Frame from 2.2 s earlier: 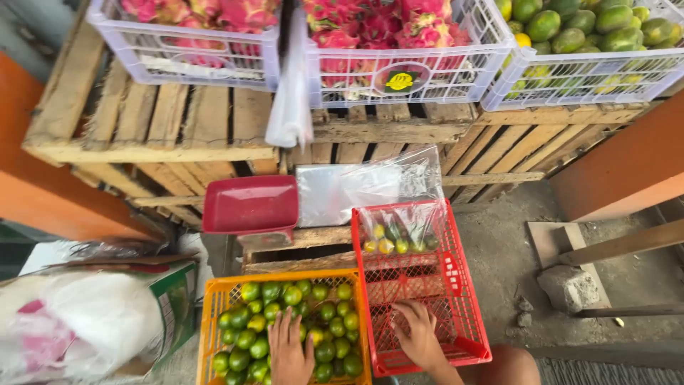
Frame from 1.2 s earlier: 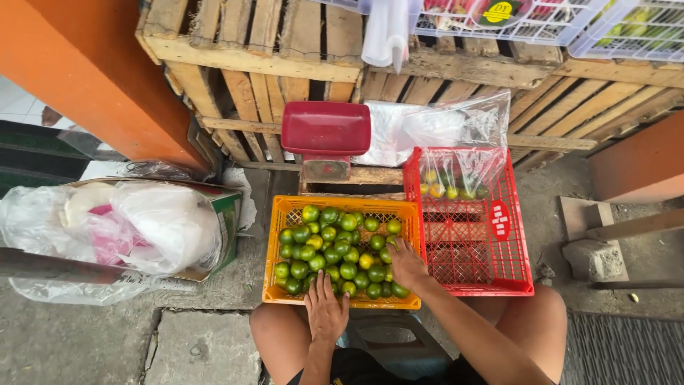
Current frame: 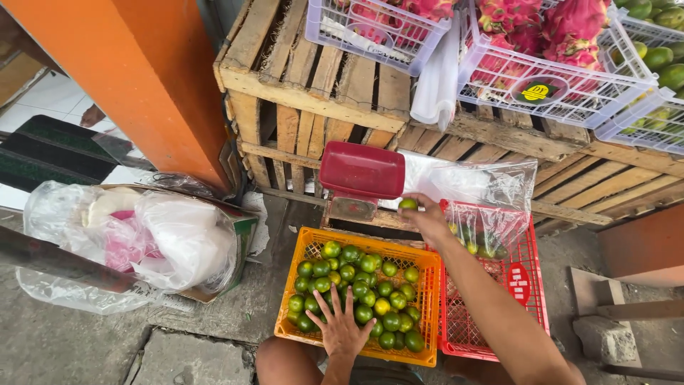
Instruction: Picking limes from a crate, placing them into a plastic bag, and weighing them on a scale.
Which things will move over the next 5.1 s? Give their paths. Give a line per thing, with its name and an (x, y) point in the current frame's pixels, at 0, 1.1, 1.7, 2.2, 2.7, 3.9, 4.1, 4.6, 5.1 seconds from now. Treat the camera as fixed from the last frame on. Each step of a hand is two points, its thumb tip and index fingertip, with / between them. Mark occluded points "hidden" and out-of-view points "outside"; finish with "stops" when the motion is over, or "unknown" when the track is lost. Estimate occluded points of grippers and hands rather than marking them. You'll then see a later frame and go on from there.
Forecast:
yellow-green lime: (408, 205) (369, 185) stops
right hand: (398, 213)/(400, 198) (359, 178)/(360, 169) (384, 337)/(386, 309) (385, 331)/(388, 310) (385, 331)/(388, 311) (357, 183)/(359, 162) (371, 187)/(367, 177) (410, 330)/(400, 319) (404, 345)/(392, 324)

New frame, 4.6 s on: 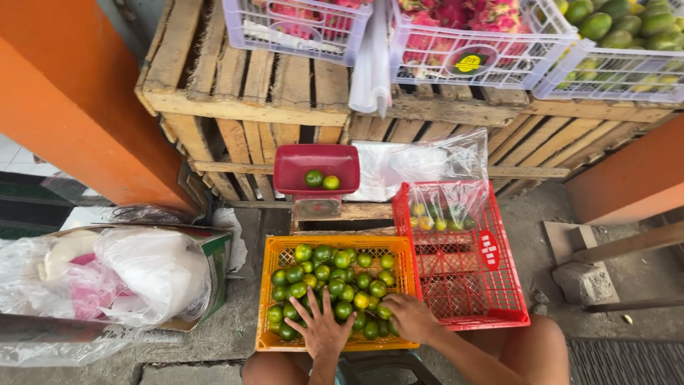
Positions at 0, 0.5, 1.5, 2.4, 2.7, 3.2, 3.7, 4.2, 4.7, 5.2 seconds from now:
light green lime: hidden hidden (340, 171) (300, 167) stops
right hand: (391, 315)/(379, 307) (387, 331)/(374, 313) (334, 176)/(333, 162) (372, 247)/(361, 246) (368, 317)/(360, 287) (370, 315)/(365, 299) stops

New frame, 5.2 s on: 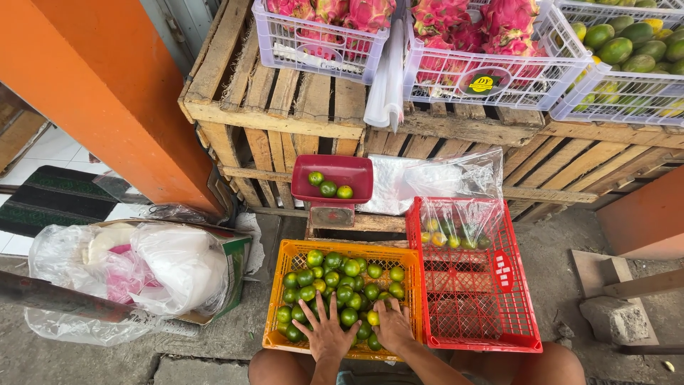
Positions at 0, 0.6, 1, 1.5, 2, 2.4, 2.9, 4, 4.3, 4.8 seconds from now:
yellow lime: (373, 318) (373, 318) (373, 318) (373, 317) (374, 318) (374, 318) (374, 318) (354, 178) stops
right hand: (376, 329)/(374, 312) (376, 329)/(374, 312) (377, 328)/(375, 312) (376, 329)/(374, 311) (375, 329)/(375, 311) (375, 329)/(375, 311) (375, 329)/(375, 313) (374, 260)/(368, 259) (379, 333)/(372, 321) (380, 337)/(375, 325)

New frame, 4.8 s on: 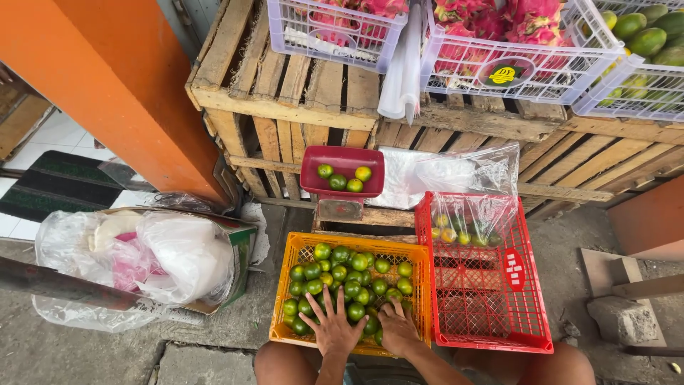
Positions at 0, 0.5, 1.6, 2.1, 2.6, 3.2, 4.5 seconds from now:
light green lime: hidden hidden (387, 316) (377, 239) (352, 166) (345, 166) (345, 166)
right hand: (385, 332)/(380, 321) (393, 318)/(383, 296) (394, 323)/(385, 307) (369, 230)/(369, 228) (348, 169)/(358, 158) (381, 257)/(377, 251) (392, 315)/(389, 289)

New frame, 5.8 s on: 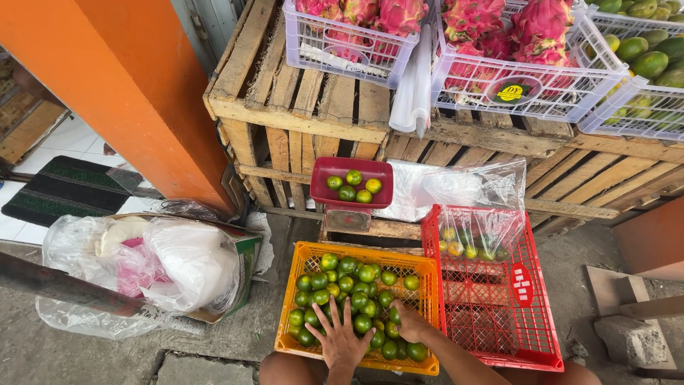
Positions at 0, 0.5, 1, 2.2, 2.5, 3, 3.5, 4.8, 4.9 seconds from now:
green lime: (395, 315) (388, 276) (364, 181) stops
yellowish lime: hidden (393, 328) (393, 328) (382, 284) (359, 197) (338, 178) stops
right hand: (395, 327)/(390, 309) (378, 286)/(382, 269) (371, 201)/(373, 184) (380, 286)/(376, 273) (357, 200)/(361, 187) (369, 215)/(366, 209) (399, 334)/(394, 292) (403, 345)/(394, 332) (402, 344)/(394, 331)

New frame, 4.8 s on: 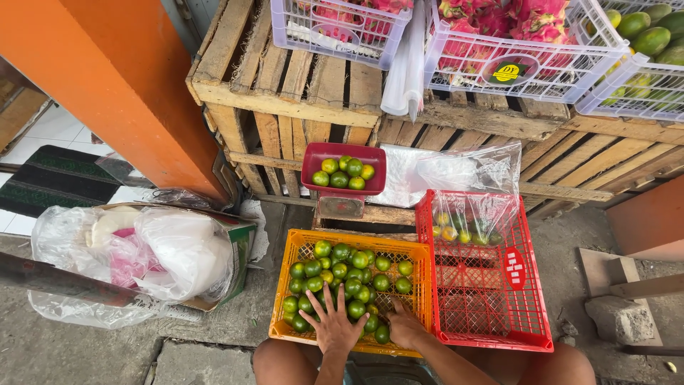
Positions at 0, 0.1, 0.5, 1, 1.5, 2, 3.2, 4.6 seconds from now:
left hand: (370, 315)/(340, 284) (370, 315)/(340, 284) (369, 314)/(340, 285) (360, 306)/(336, 284) (348, 303)/(331, 291) (345, 304)/(332, 292) (345, 301)/(335, 296) (352, 318)/(332, 295)
right hand: (394, 331)/(386, 318) (394, 330)/(386, 317) (395, 333)/(387, 323) (390, 302)/(388, 293) (400, 306)/(393, 275) (368, 308)/(377, 313) (343, 173)/(340, 173) (407, 310)/(401, 306)

